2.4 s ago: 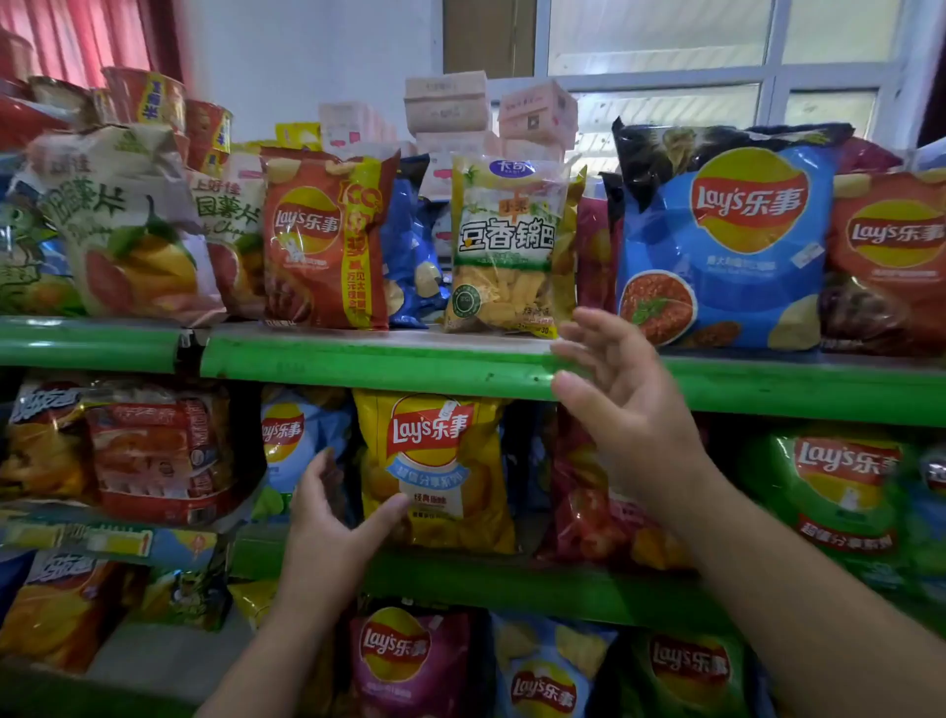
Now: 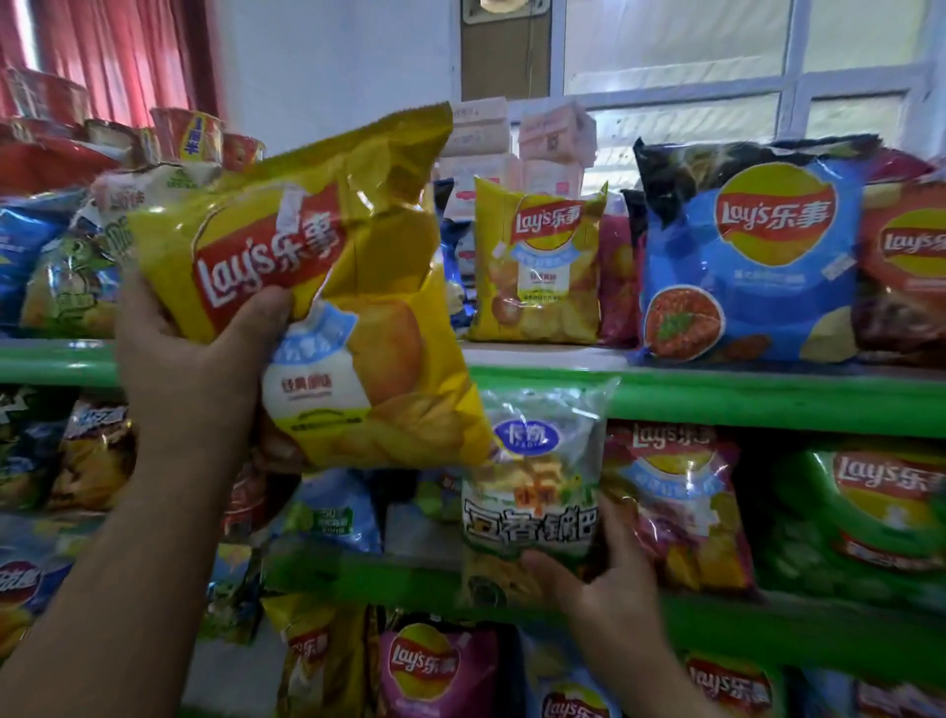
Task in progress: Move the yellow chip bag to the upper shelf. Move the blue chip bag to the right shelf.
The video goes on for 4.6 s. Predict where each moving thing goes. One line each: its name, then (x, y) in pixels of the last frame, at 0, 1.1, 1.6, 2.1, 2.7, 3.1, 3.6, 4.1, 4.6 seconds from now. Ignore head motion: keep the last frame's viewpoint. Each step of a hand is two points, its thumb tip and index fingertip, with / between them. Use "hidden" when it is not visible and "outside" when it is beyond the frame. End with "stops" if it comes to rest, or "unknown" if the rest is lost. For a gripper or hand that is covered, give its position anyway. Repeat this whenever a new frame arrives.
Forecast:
large yellow Lay's chip bag: (318, 296) (525, 259) stops
white and green rice crust snack bag: (532, 496) (500, 481) (493, 486) (485, 492) (409, 476) (349, 455) (358, 473) stops
small blue lime Lay's chip bag: (333, 503) (333, 503) (333, 503) (333, 503) (154, 492) (75, 499) (376, 514) (699, 563) (899, 678)
left hand: (263, 284)/(199, 247) (528, 224)/(464, 199) (496, 221)/(453, 194) (348, 487)/(288, 463) (279, 489)/(221, 437) (251, 504)/(193, 449) (420, 539)/(363, 475) (632, 581)/(614, 502) (698, 569)/(687, 543)
right hand: (514, 563)/(557, 489) (493, 496)/(529, 460) (486, 504)/(525, 459) (480, 515)/(513, 479) (403, 486)/(447, 449) (329, 473)/(384, 445) (448, 460)/(430, 470) (700, 558)/(733, 510) (922, 681)/outside

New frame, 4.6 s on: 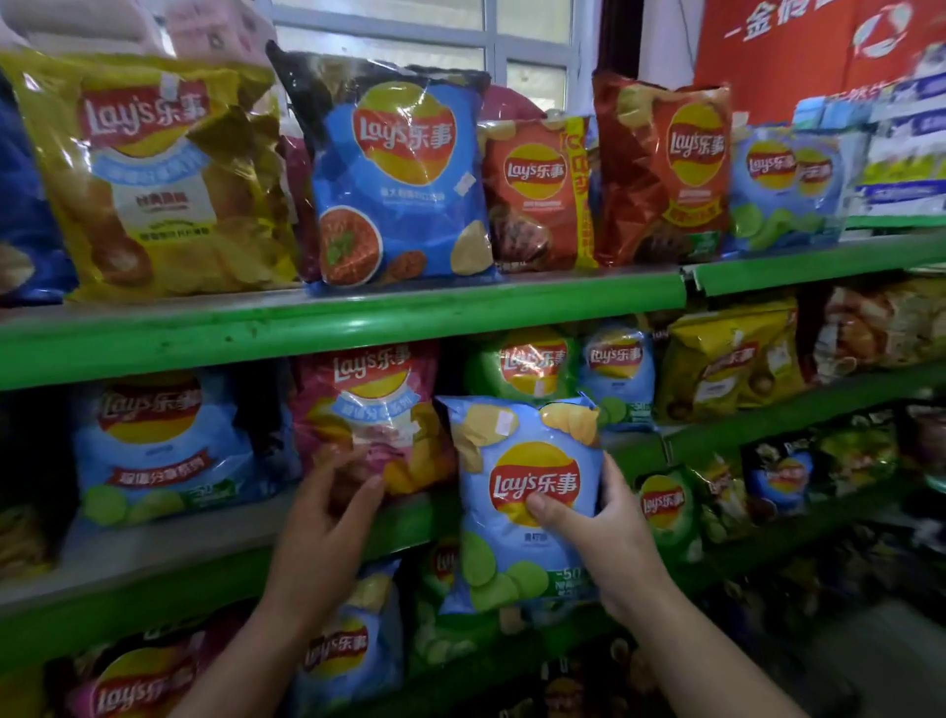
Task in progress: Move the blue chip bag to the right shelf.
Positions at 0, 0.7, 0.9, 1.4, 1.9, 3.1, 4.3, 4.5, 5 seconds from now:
small blue lime Lay's chip bag: (528, 503) (531, 501) (532, 495) (513, 494) (498, 486) (720, 376) (852, 171) (834, 181) (840, 178)
large pink Lay's chip bag: (370, 415) (369, 420) (337, 430) (289, 439) (290, 443) (319, 419) stops
large red Lay's chip bag: (668, 170) (668, 170) (668, 170) (668, 170) (668, 170) (668, 170) (686, 167) (682, 154) (686, 151)
left hand: (388, 477)/(379, 457) (363, 444)/(266, 388) (315, 443)/(257, 396) (264, 463)/(212, 406) (261, 481)/(199, 423) (667, 348)/(625, 303) (722, 191)/(682, 106) (725, 174)/(676, 87) (727, 177)/(681, 82)
right hand: (527, 500)/(553, 444) (531, 503)/(553, 456) (534, 493)/(554, 449) (513, 490)/(532, 450) (498, 481)/(522, 438) (742, 367)/(760, 330) (863, 155)/(869, 137) (839, 166)/(848, 147) (840, 161)/(856, 153)

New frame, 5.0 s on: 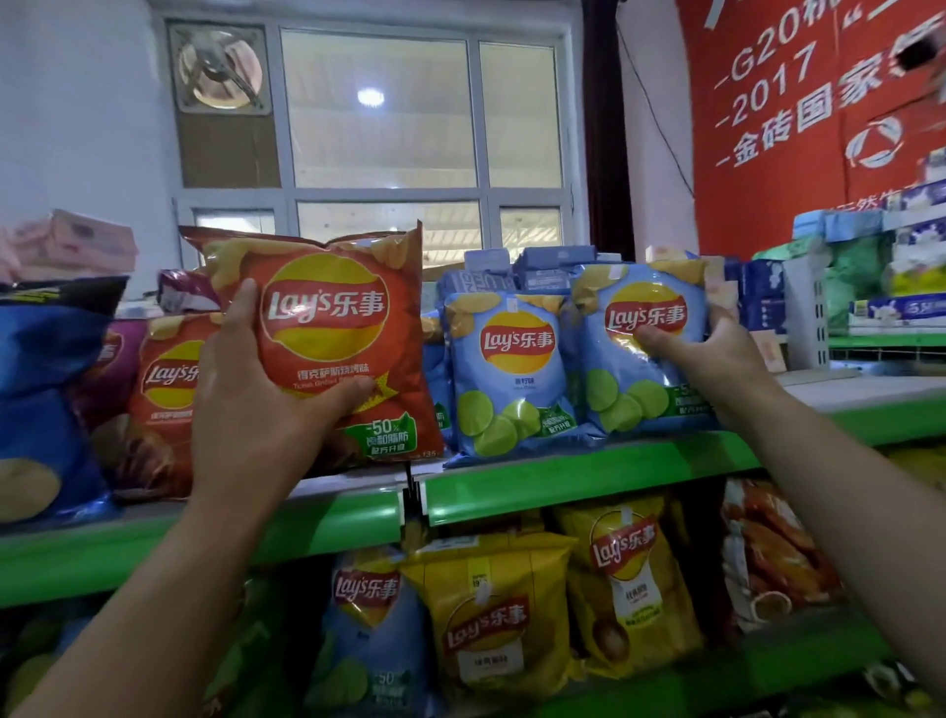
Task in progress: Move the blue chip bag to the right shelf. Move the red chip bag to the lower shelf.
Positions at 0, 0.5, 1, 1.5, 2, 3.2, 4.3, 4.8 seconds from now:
small blue lime Lay's chip bag: (641, 348) (569, 354) stops
large red Lay's chip bag: (322, 348) (277, 333) (256, 338) (90, 381) (125, 463) outside outside outside
left hand: (371, 381)/(245, 280) (326, 376)/(189, 258) (305, 380)/(168, 264) (161, 418)/outside (150, 533)/outside outside outside unknown
right hand: (637, 326)/(661, 314) (552, 328)/(580, 317) (504, 347)/(535, 291) (404, 449)/(426, 349) (166, 490)/(271, 383) outside outside outside

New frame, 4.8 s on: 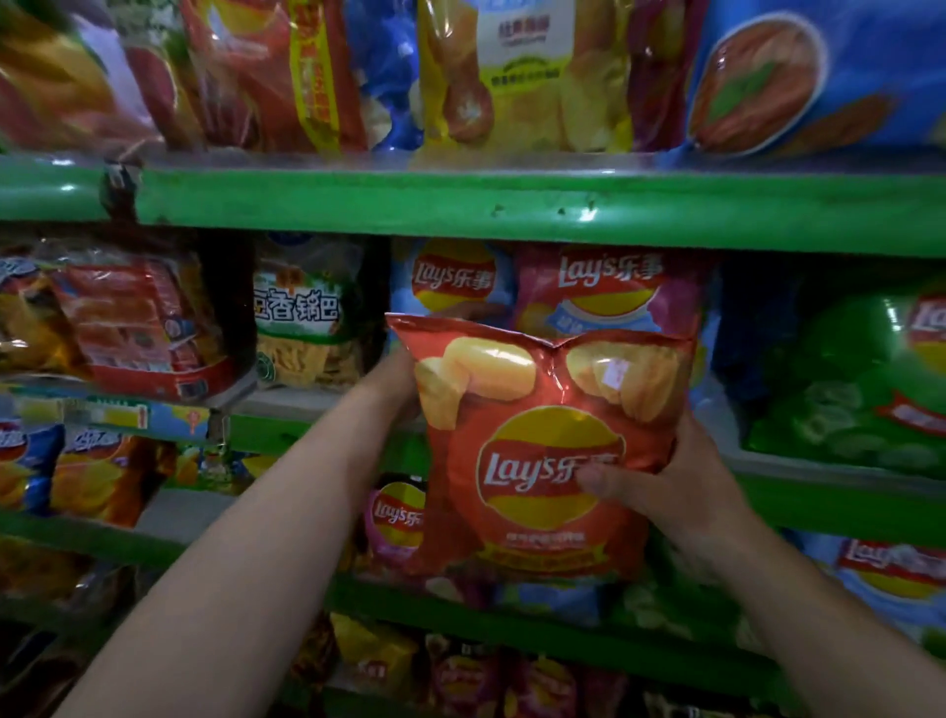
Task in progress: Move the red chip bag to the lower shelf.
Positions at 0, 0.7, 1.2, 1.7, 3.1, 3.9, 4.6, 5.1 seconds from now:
large pink Lay's chip bag: (609, 296) (609, 296) (609, 296) (609, 296) (609, 296) (670, 352) (526, 431) (516, 466)
large red Lay's chip bag: (540, 452) (641, 449) (653, 457) (678, 481) (478, 325) stops
large blue lime Lay's chip bag: (451, 289) (457, 309) (470, 310) (411, 438) (411, 393) outside (925, 416) (666, 352)
right hand: (583, 495)/(595, 388) (702, 499)/(694, 387) (718, 516)/(722, 395) (730, 473)/(725, 395) (509, 343)/(507, 297) outside outside (667, 334)/(721, 289)

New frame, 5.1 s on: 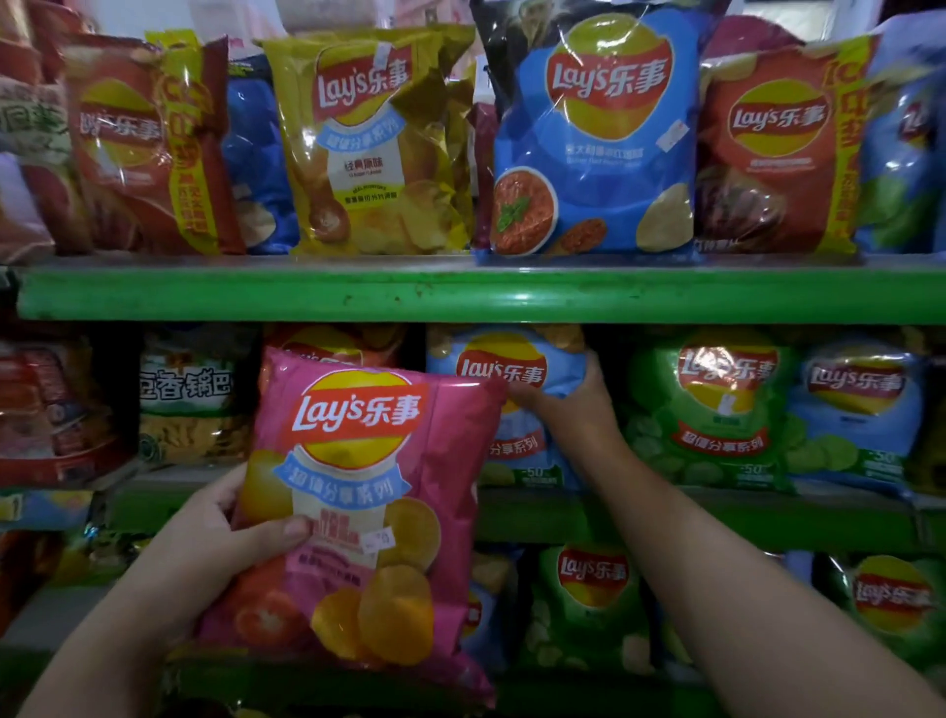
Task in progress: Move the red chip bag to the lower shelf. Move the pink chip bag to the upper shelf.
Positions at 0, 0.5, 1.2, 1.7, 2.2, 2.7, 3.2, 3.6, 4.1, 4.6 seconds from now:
large pink Lay's chip bag: (362, 511) (563, 472) outside outside outside (818, 147) (834, 131) (834, 131) hidden hidden
large blue lime Lay's chip bag: (510, 403) (489, 405) (459, 409) stops
red Lay's bag with yellow stripe: (780, 151) (780, 151) (780, 151) (827, 133) outside (539, 28) (579, 194) (520, 364) (341, 570) (237, 661)
left hand: (306, 549)/(316, 472) (515, 526)/(498, 428) (857, 168)/(812, 111) (894, 162)/(830, 59) outside (537, 41)/outside (616, 263)/(524, 120) (452, 402)/(390, 293) (177, 643)/(183, 634) (227, 598)/(164, 569)
right hand: (506, 388)/(545, 349) (735, 406)/(651, 430) outside outside outside (860, 137)/(892, 114) (709, 131)/(648, 137) (547, 362)/(557, 296) (367, 566)/(385, 500) (274, 677)/(306, 601)

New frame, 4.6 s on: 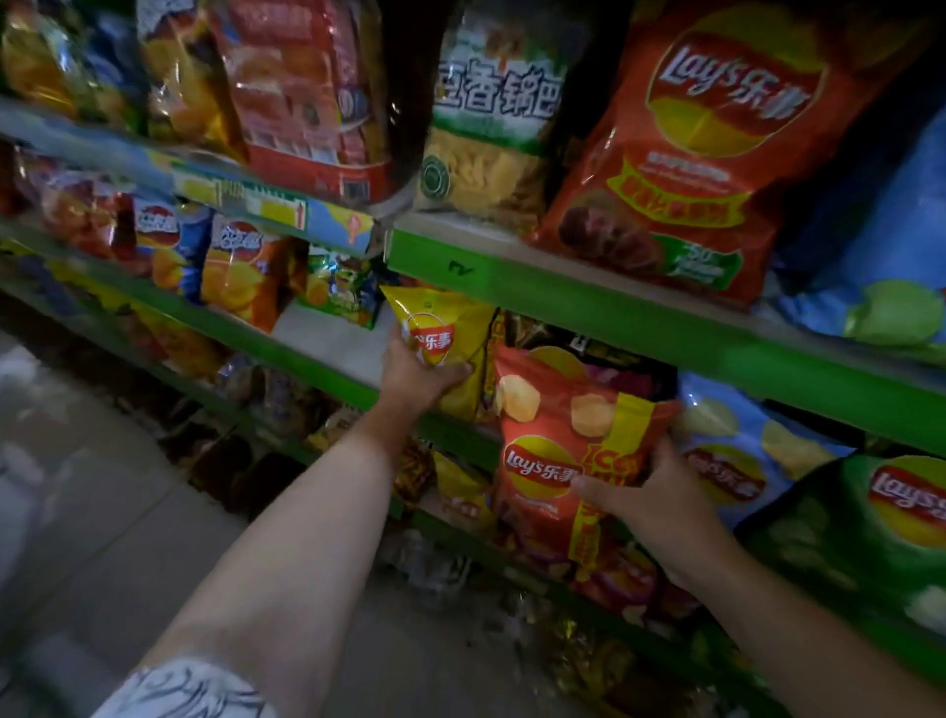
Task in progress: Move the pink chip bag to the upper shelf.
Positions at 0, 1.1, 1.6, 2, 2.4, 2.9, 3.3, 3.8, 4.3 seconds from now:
red Lay's bag with yellow stripe: (565, 459) (433, 336) (475, 344) stops
small yellow Lay's chip bag: (440, 348) (325, 360) (389, 341) (395, 360) (391, 377) (408, 386) (420, 398) (429, 388) (450, 400)
small pink and black Lay's bag: (569, 355) (569, 355) (569, 355) (560, 400) (555, 407) (605, 447) (630, 522) (585, 419) (581, 417)
left hand: (471, 371)/(411, 322) (358, 378)/(317, 319) (421, 360)/(368, 303) (419, 370)/(354, 314) (411, 379)/(350, 331) (428, 382)/(368, 336) (438, 395)/(376, 346) (445, 388)/(385, 335) (460, 403)/(398, 338)
right hand: (574, 481)/(601, 415) (448, 338)/(502, 325) (520, 398)/(534, 366) (589, 381)/(649, 366) (586, 378)/(632, 371) (635, 380)/(665, 386) (679, 460)/(701, 439) (631, 361)/(648, 361) (620, 378)/(661, 378)

